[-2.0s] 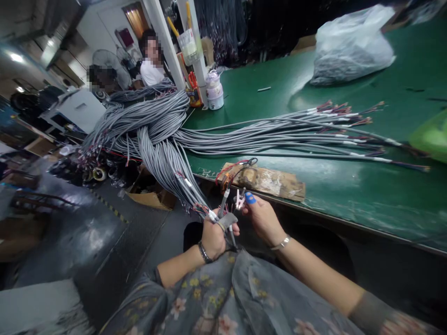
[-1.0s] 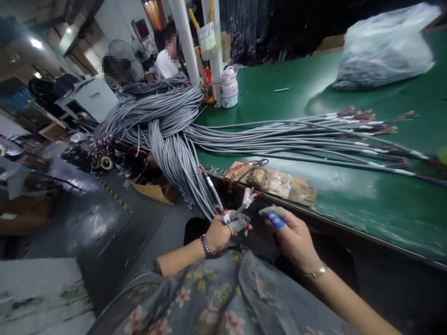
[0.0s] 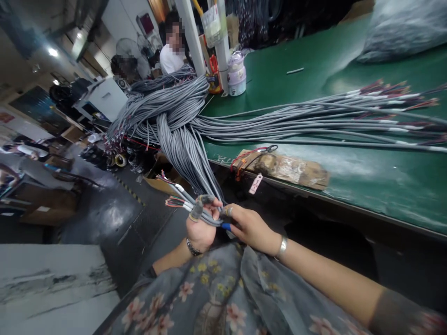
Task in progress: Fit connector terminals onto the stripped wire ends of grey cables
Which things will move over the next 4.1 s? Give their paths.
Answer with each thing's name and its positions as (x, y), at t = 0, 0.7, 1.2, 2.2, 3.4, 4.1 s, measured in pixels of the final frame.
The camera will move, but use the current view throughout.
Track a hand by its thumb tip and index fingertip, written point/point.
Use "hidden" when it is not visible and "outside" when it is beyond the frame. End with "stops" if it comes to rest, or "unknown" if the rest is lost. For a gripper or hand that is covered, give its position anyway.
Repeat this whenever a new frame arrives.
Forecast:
bunch of grey cable ends: (199, 211) (208, 204) (196, 204) (227, 204) stops
left hand: (202, 200)/(209, 200) (216, 198)/(222, 202) (200, 194)/(210, 197) (244, 204)/(239, 211) (242, 201)/(237, 208) (243, 203)/(236, 207)
right hand: (229, 224)/(221, 222) (231, 225)/(224, 221) (237, 221)/(226, 219) (244, 208)/(240, 210) (241, 201)/(244, 206) (259, 191)/(252, 199)

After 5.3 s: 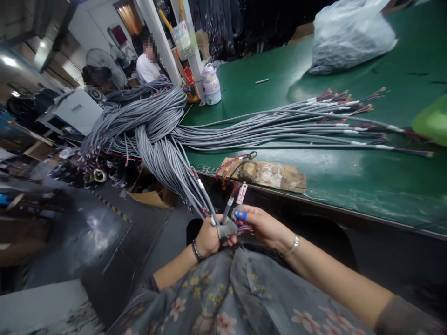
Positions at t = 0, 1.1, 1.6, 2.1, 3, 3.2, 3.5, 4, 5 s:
bunch of grey cable ends: (221, 224) (217, 218) (222, 207) (224, 207) (225, 212) (225, 213) (224, 216) (221, 213) (220, 217)
left hand: (238, 224)/(234, 230) (232, 218)/(227, 222) (235, 211)/(231, 213) (237, 210)/(234, 212) (242, 213)/(235, 217) (241, 212)/(236, 217) (241, 215)/(235, 220) (239, 207)/(235, 214) (236, 212)/(233, 218)
right hand: (235, 214)/(237, 218) (248, 201)/(252, 208) (247, 186)/(244, 198) (246, 182)/(236, 193) (248, 184)/(239, 196) (245, 183)/(236, 193) (249, 181)/(236, 193) (247, 183)/(235, 191) (246, 185)/(237, 189)

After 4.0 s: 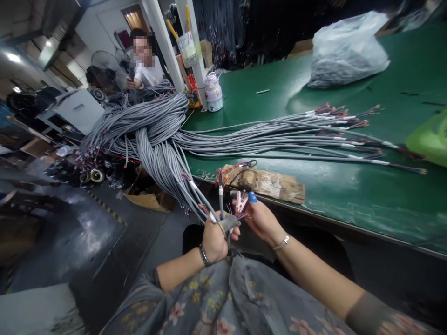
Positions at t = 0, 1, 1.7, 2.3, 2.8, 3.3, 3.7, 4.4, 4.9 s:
bunch of grey cable ends: (220, 221) (219, 225) (221, 223) (225, 231) (221, 227) (221, 231) (213, 225) (215, 228) (215, 229)
left hand: (238, 215)/(234, 222) (235, 220)/(232, 226) (237, 217)/(234, 223) (243, 230)/(239, 234) (239, 224)/(237, 231) (238, 232)/(235, 237) (226, 218)/(225, 224) (231, 222)/(228, 228) (231, 226)/(229, 231)
right hand: (246, 191)/(234, 199) (246, 193)/(236, 197) (245, 192)/(235, 197) (240, 222)/(241, 226) (241, 222)/(241, 225) (230, 226)/(234, 228) (229, 222)/(233, 225) (237, 219)/(235, 224) (235, 220)/(236, 223)

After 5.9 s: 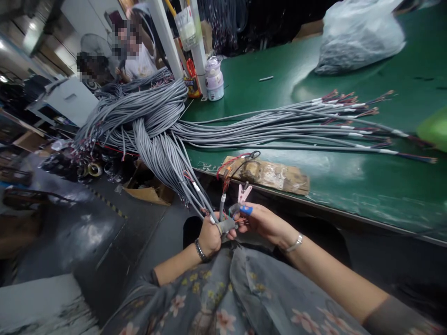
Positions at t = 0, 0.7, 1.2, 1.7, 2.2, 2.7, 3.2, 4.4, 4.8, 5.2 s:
bunch of grey cable ends: (219, 221) (220, 221) (224, 214) (228, 214) (223, 215) (223, 214) (221, 218) (226, 224) (226, 220) (226, 224)
left hand: (236, 218)/(233, 223) (238, 217)/(233, 222) (243, 210)/(238, 215) (249, 210)/(242, 216) (241, 209)/(237, 215) (242, 208)/(238, 215) (240, 212)/(236, 218) (247, 222)/(241, 228) (246, 218)/(242, 225) (245, 224)/(242, 229)
right hand: (238, 208)/(236, 212) (235, 210)/(240, 215) (249, 183)/(235, 195) (252, 182)/(236, 196) (247, 187)/(239, 194) (245, 187)/(237, 194) (248, 186)/(238, 192) (240, 214)/(241, 218) (247, 213)/(242, 214) (234, 217)/(235, 220)

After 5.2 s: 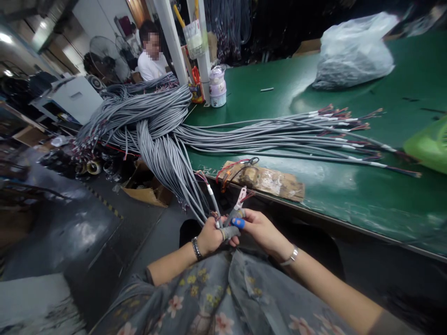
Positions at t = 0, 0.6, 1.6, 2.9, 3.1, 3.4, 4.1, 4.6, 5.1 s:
bunch of grey cable ends: (223, 226) (218, 223) (215, 222) (220, 221) (220, 219) (220, 216) (222, 218) (222, 224) (220, 221)
left hand: (242, 227)/(238, 232) (235, 218)/(231, 224) (232, 217)/(228, 223) (238, 216)/(236, 221) (237, 212)/(235, 218) (237, 209)/(235, 216) (239, 212)/(237, 218) (241, 221)/(237, 226) (237, 216)/(234, 223)
right hand: (231, 220)/(233, 223) (226, 214)/(230, 219) (238, 204)/(241, 210) (248, 191)/(236, 196) (245, 190)/(238, 196) (243, 189)/(238, 197) (244, 190)/(236, 196) (236, 213)/(237, 219) (239, 221)/(238, 219)

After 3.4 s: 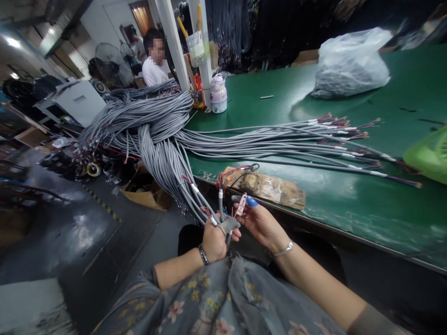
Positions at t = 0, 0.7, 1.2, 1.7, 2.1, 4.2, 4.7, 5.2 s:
bunch of grey cable ends: (220, 222) (222, 225) (222, 231) (220, 228) (221, 232) (219, 224) stops
left hand: (238, 216)/(235, 223) (240, 219)/(237, 225) (242, 228)/(237, 233) (238, 223)/(234, 230) (238, 231)/(235, 236) (236, 218)/(235, 225) (237, 216)/(232, 225) (236, 221)/(234, 228)
right hand: (244, 196)/(238, 203) (244, 197)/(236, 202) (237, 221)/(237, 226) (239, 229)/(239, 226) (230, 225)/(232, 228) (245, 197)/(238, 203) (243, 193)/(236, 200) (248, 211)/(236, 216)

